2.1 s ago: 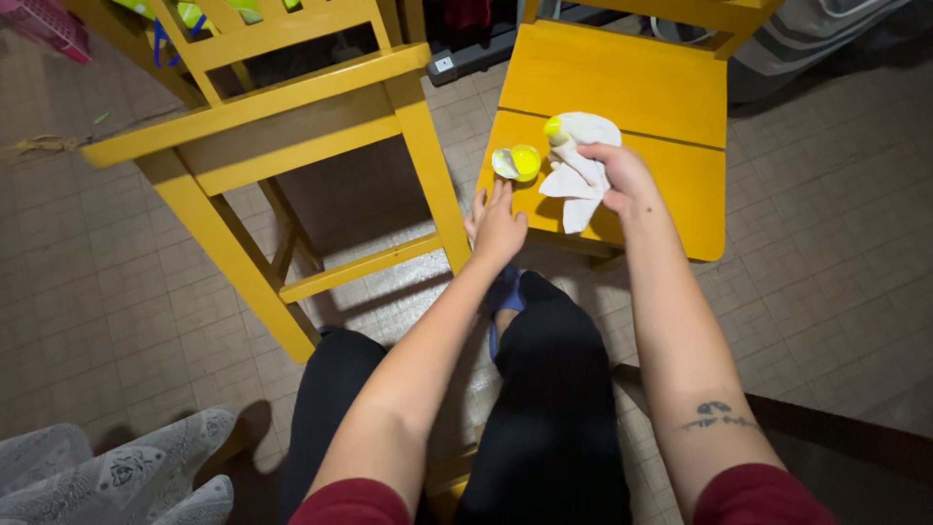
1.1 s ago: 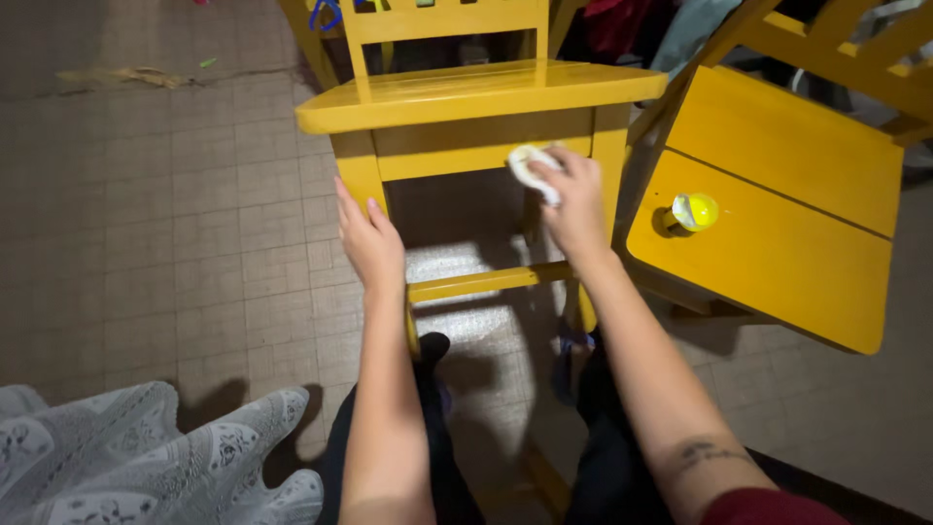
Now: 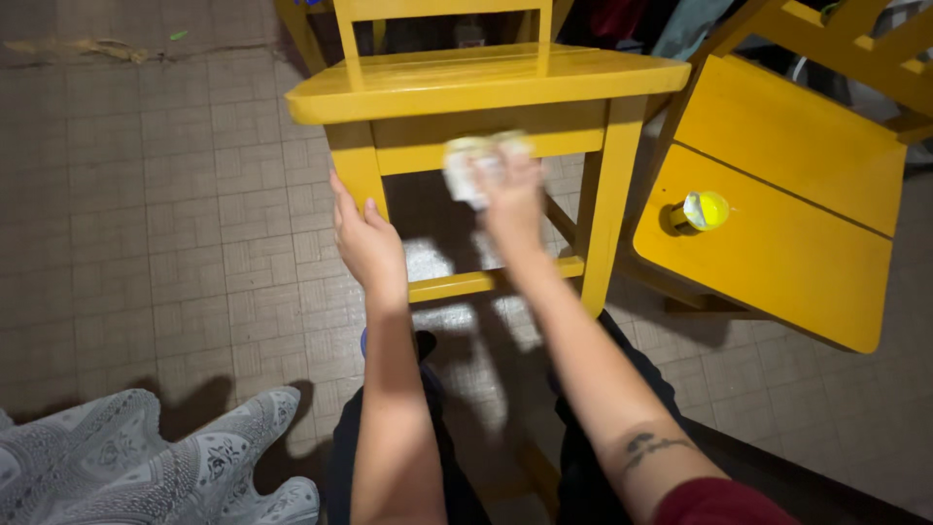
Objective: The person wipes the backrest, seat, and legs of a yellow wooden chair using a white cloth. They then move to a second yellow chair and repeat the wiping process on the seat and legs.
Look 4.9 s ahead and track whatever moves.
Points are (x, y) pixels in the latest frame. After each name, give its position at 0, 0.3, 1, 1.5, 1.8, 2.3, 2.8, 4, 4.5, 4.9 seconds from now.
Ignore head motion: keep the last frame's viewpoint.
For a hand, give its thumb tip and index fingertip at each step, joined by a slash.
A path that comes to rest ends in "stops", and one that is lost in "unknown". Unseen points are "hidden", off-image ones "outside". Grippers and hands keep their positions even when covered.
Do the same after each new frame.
white cloth: (481, 165) (489, 156) (404, 159) (440, 156) (613, 127) (344, 123) (518, 104) (357, 125) (480, 103) (362, 161)
left hand: (369, 201)/(330, 170) (372, 201)/(332, 171) (372, 204)/(333, 173) (375, 203)/(335, 171) (375, 203)/(338, 169) (370, 201)/(345, 172) (372, 208)/(333, 175) (367, 205)/(338, 180) (361, 209)/(359, 191) (336, 225)/(330, 194)
right hand: (490, 189)/(473, 155) (489, 191)/(495, 136) (406, 180)/(397, 146) (445, 174)/(438, 136) (567, 157)/(589, 112) (366, 165)/(341, 119) (515, 143)/(530, 75) (372, 157)/(345, 113) (471, 138)/(445, 92) (368, 182)/(329, 155)

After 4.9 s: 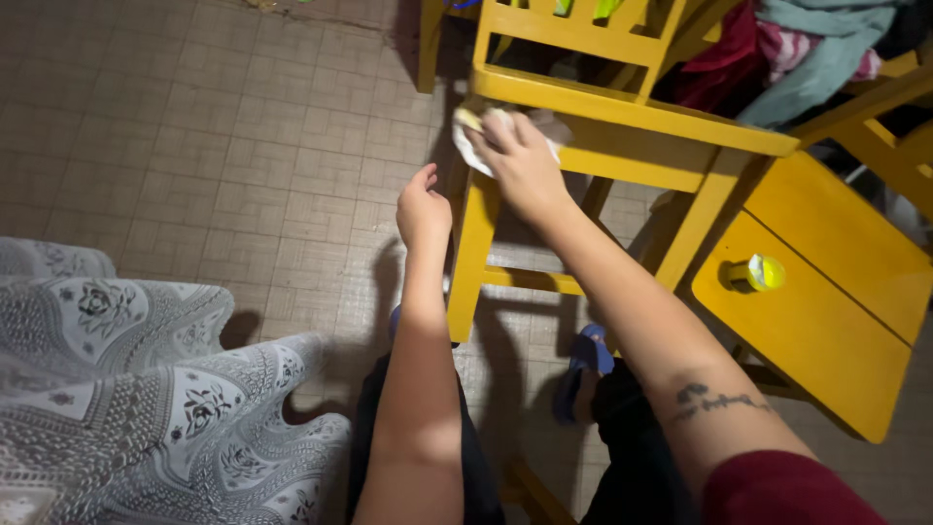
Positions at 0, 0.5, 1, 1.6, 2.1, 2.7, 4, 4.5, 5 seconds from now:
white cloth: (493, 140) (520, 139) (504, 145) (496, 157) (488, 191) (503, 220) (583, 276) (510, 262) (508, 276)
left hand: (431, 192)/(433, 165) (431, 193)/(436, 166) (433, 198)/(438, 171) (439, 180)/(436, 172) (433, 174)/(431, 166) (438, 173)/(437, 166) (454, 189)/(445, 172) (452, 201)/(443, 181) (460, 205)/(452, 184)
right hand: (490, 160)/(468, 127) (526, 173)/(509, 150) (507, 175)/(492, 146) (503, 192)/(483, 161) (495, 222)/(479, 205) (495, 240)/(481, 220) (574, 285)/(574, 263) (511, 279)/(510, 259) (485, 271)/(490, 261)

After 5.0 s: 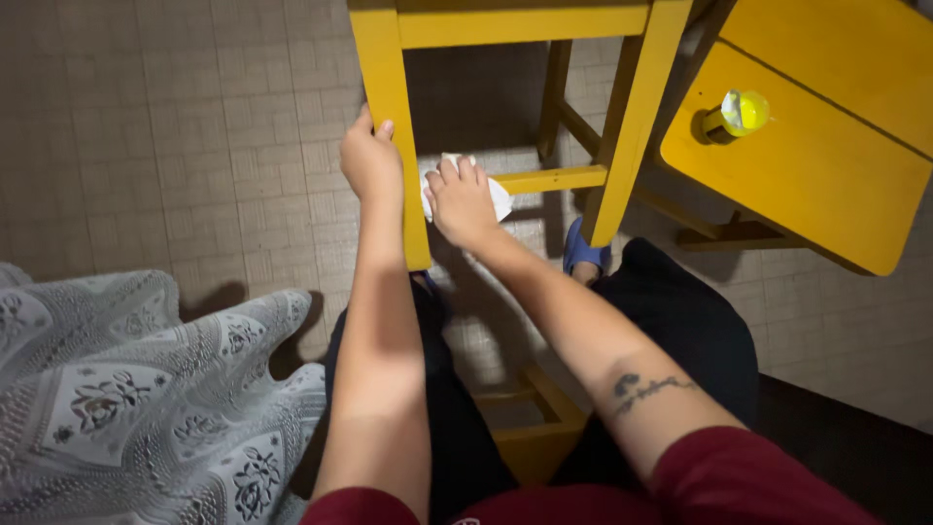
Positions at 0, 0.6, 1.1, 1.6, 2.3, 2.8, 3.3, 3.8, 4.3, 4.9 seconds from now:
white cloth: (464, 193) (459, 191) (540, 182) (545, 182) (397, 99) (384, 82) (395, 151) (420, 210) (397, 160) (436, 162)
left hand: (386, 125)/(371, 102) (382, 128)/(372, 106) (380, 126)/(368, 103) (383, 126)/(369, 103) (320, 114)/(324, 113) (317, 115)/(320, 114) (320, 108)/(323, 105) (325, 110)/(328, 106) (323, 110)/(327, 105) (316, 108)/(318, 102)
right hand: (437, 193)/(441, 180) (447, 197)/(446, 180) (524, 184)/(530, 164) (536, 191)/(536, 173) (411, 143)/(380, 109) (389, 133)/(360, 101) (416, 178)/(380, 159) (410, 229)/(393, 209) (378, 185)/(364, 152) (405, 202)/(407, 176)

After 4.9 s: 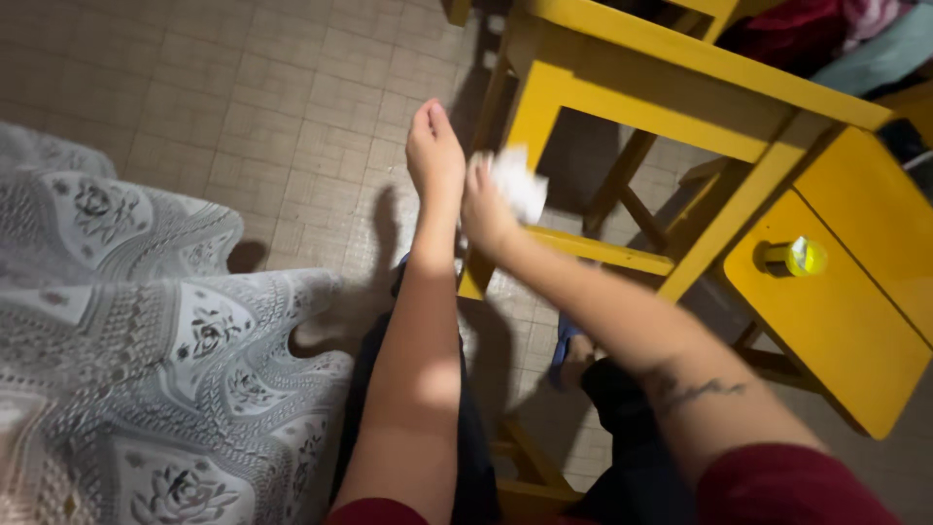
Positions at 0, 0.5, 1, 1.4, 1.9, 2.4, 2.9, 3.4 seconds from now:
white cloth: (512, 187) (544, 102) (531, 100) (496, 242) (551, 90) (621, 103) (584, 105) (743, 186)
left hand: (436, 107)/(434, 101) (446, 107)/(445, 103) (450, 107)/(448, 102) (458, 105)/(458, 99) (475, 105)/(467, 92) (517, 132)/(496, 85) (508, 132)/(489, 89) (600, 148)/(606, 92)
right hand: (472, 215)/(480, 191) (491, 150)/(498, 126) (496, 162)/(499, 136) (479, 281)/(460, 257) (553, 109)/(551, 90) (610, 120)/(610, 89) (585, 143)/(578, 118) (719, 188)/(757, 157)

